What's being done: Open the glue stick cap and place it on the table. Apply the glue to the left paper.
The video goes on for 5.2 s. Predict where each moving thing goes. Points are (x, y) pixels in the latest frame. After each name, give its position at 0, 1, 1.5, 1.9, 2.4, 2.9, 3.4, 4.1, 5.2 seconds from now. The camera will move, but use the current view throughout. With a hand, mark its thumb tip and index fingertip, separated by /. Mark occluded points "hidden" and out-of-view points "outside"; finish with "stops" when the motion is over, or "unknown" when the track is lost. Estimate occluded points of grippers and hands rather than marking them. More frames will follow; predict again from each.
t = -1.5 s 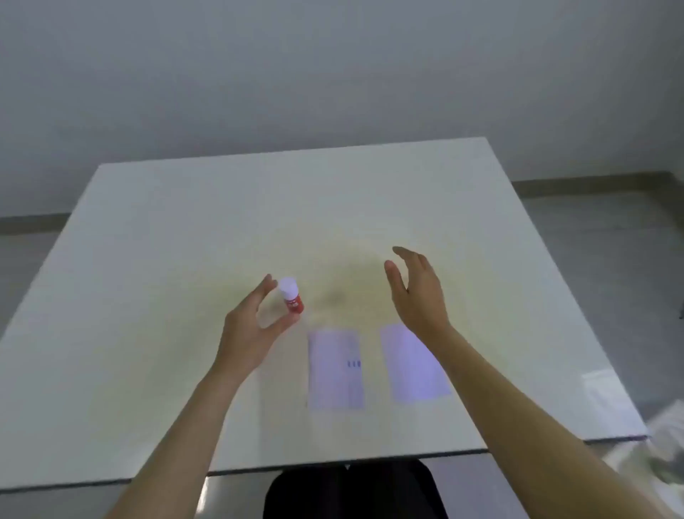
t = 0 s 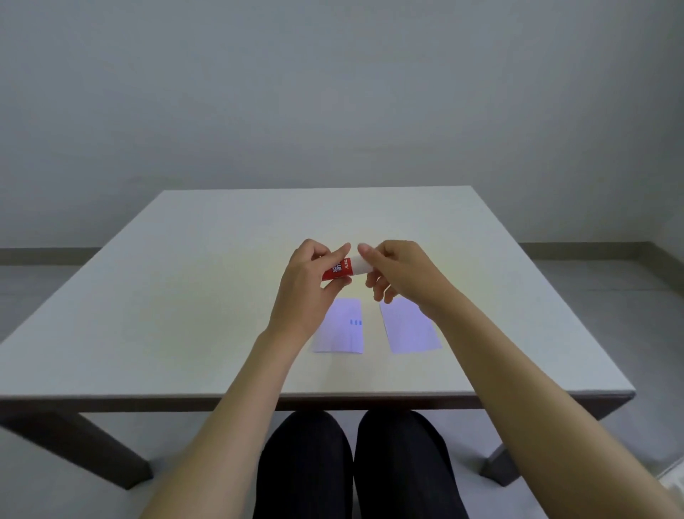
red and white glue stick: (338, 269) (319, 259) (356, 267) (351, 262) (344, 260) (339, 267) (382, 258) (345, 289) (362, 297)
small white glue cap: (361, 264) (411, 268) (432, 270) stops
left hand: (345, 276)/(345, 238) (318, 252)/(322, 250) (355, 258)/(355, 251) (348, 255)/(348, 248) (341, 257)/(341, 252) (338, 264)/(338, 258) (337, 296)/(327, 260) (326, 342)/(323, 298) (326, 344)/(323, 298)
right hand: (358, 250)/(364, 266) (399, 259)/(415, 224) (382, 261)/(367, 296) (378, 257)/(372, 294) (366, 262)/(361, 267) (362, 264)/(353, 291) (391, 256)/(381, 264) (336, 290)/(347, 290) (347, 300)/(349, 303)

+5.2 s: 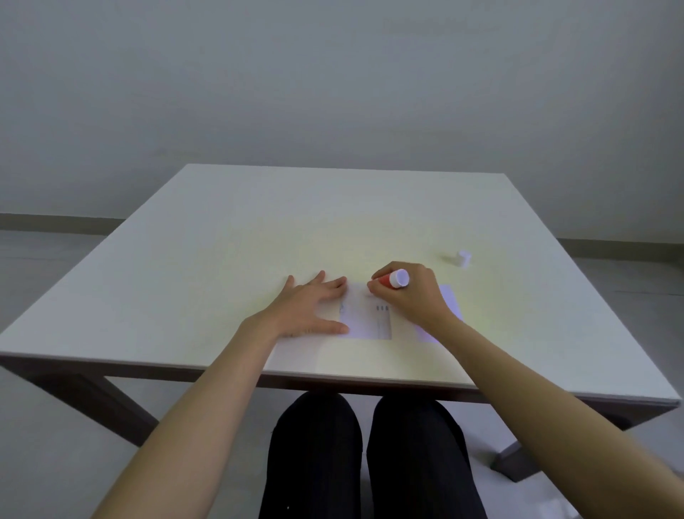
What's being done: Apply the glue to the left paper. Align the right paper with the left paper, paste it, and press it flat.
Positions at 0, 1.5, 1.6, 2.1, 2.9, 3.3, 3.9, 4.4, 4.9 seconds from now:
red and white glue stick: (389, 281) (411, 301) (411, 314) (378, 296) (404, 305) (426, 298) (404, 280) (339, 229) (315, 245)
left hand: (348, 327)/(347, 281) (347, 328)/(346, 281) (348, 328)/(346, 281) (349, 329)/(347, 281) (349, 330)/(347, 280) (348, 329)/(346, 281) (382, 278)/(383, 260) (344, 223)/(347, 227) (313, 232)/(315, 252)
right hand: (374, 284)/(374, 287) (397, 310)/(393, 306) (397, 327)/(391, 324) (366, 306)/(363, 301) (390, 308)/(387, 311) (410, 303)/(405, 303) (411, 267)/(387, 278) (378, 302)/(376, 291) (356, 360)/(365, 365)

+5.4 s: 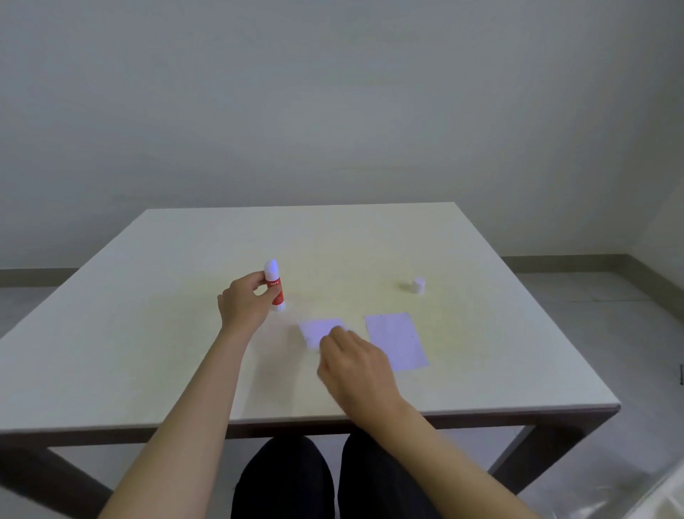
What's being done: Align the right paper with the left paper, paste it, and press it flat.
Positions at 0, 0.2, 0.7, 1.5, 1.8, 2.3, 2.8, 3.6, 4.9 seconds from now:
paper slip with printed text: (325, 335) (354, 316) (393, 296) (397, 316) (397, 334) (397, 337) (392, 341) (352, 345) (352, 345)
left hand: (276, 277)/(279, 296) (279, 288)/(267, 269) (368, 316)/(369, 314) (373, 325)/(352, 319) (374, 340)/(354, 328) (373, 342)/(353, 328) (380, 351)/(369, 321) (338, 360)/(341, 320) (340, 363)/(341, 315)
right hand: (344, 373)/(338, 371) (387, 312)/(382, 314) (429, 317)/(426, 317) (420, 320)/(421, 328) (416, 343)/(429, 350) (418, 345)/(429, 350) (406, 338)/(400, 324) (366, 343)/(365, 331) (357, 350)/(342, 318)

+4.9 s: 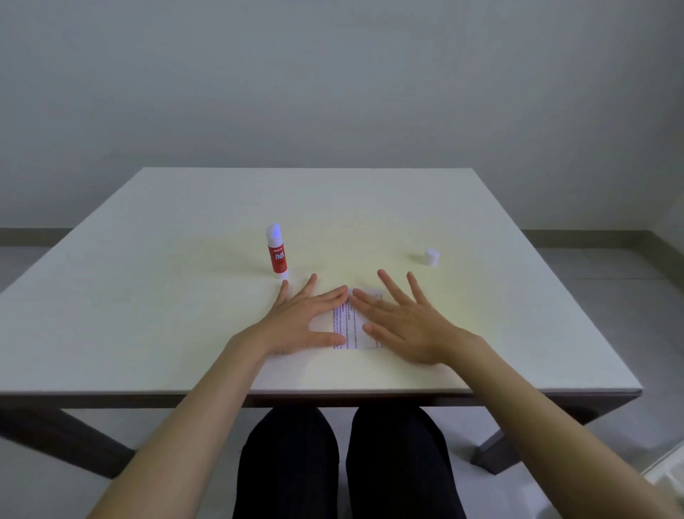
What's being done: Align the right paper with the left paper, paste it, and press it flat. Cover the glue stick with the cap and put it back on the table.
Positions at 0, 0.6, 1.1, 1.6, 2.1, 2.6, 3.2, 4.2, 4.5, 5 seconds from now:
red and white glue stick: (277, 255) (277, 255) (277, 255) (277, 255) (277, 255) (277, 255) (303, 247) (352, 246) (346, 247) (345, 252)
left hand: (346, 336)/(348, 287) (347, 337)/(349, 289) (346, 338)/(348, 289) (348, 338)/(345, 283) (347, 339)/(344, 284) (337, 309)/(339, 278) (303, 239)/(311, 255) (348, 231)/(355, 233) (346, 233)/(354, 235) (347, 237)/(351, 238)
right hand: (365, 323)/(350, 290) (363, 384)/(343, 337) (360, 346)/(346, 309) (356, 321)/(343, 290) (367, 325)/(367, 284) (371, 347)/(369, 298) (356, 278)/(351, 254) (360, 278)/(376, 264) (364, 260)/(351, 278) (360, 264)/(348, 284)

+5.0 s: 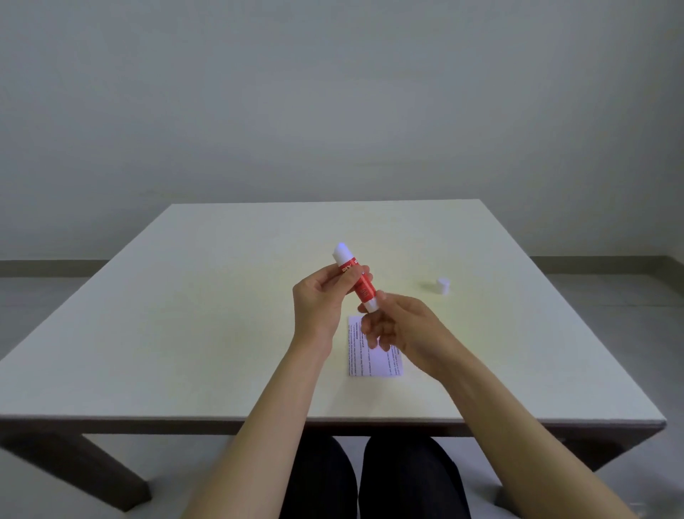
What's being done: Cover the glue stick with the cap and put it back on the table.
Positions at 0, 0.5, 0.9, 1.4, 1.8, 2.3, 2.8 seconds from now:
red and white glue stick: (359, 281) (343, 279) (336, 297) (348, 305) (351, 315) (349, 316) (309, 283)
small white glue cap: (442, 286) (442, 286) (422, 291) (378, 280) (375, 303) (374, 305) (305, 262)
left hand: (361, 268)/(364, 268) (359, 281)/(353, 276) (341, 307)/(344, 298) (353, 311)/(359, 296) (357, 318)/(360, 309) (357, 318)/(360, 305) (320, 285)/(306, 280)
right hand: (373, 293)/(362, 312) (367, 311)/(384, 279) (423, 285)/(420, 272) (381, 282)/(373, 266) (371, 281)/(386, 306) (366, 298)/(381, 307) (397, 321)/(399, 331)

